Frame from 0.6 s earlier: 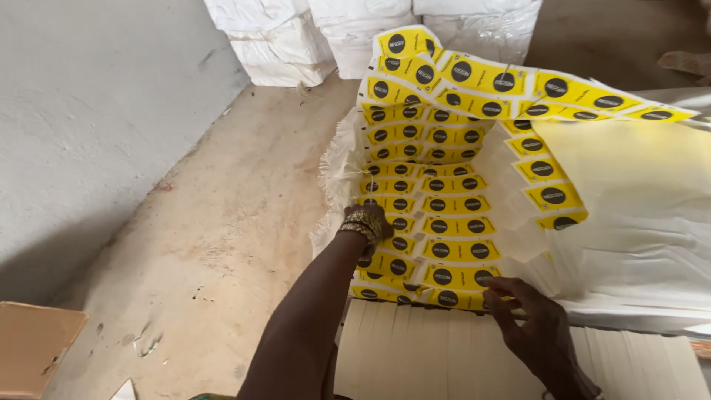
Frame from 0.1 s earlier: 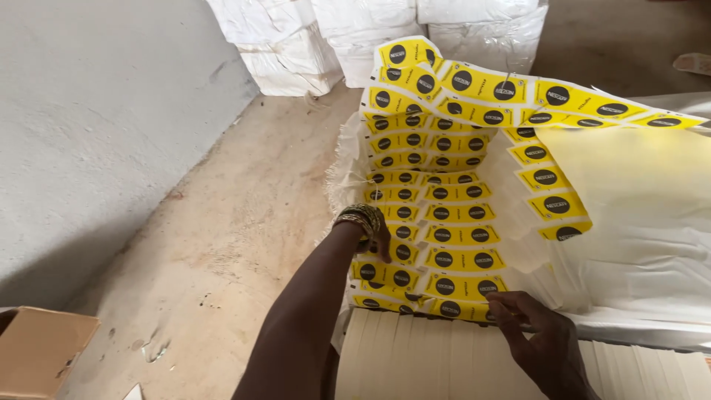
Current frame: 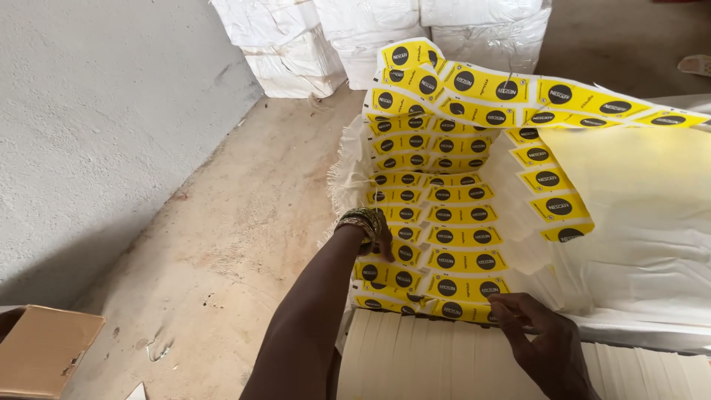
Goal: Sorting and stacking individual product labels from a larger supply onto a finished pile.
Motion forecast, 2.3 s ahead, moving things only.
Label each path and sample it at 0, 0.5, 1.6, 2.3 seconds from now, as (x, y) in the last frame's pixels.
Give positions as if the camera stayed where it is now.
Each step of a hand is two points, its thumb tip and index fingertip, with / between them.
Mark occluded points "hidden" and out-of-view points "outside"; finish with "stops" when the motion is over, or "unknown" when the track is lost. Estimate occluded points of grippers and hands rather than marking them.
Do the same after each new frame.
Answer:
yellow Nescafe label: (388, 251) (371, 249) (360, 287) (425, 336)
yellow Nescafe label: (468, 289) (468, 289) (506, 307) (433, 337)
left hand: (391, 260)/(380, 243) (371, 239)/(361, 223) (373, 288)/(369, 303) (397, 343)/(401, 330)
right hand: (497, 309)/(495, 298) (492, 313)/(495, 295) (505, 317)/(493, 323) (477, 346)/(503, 308)

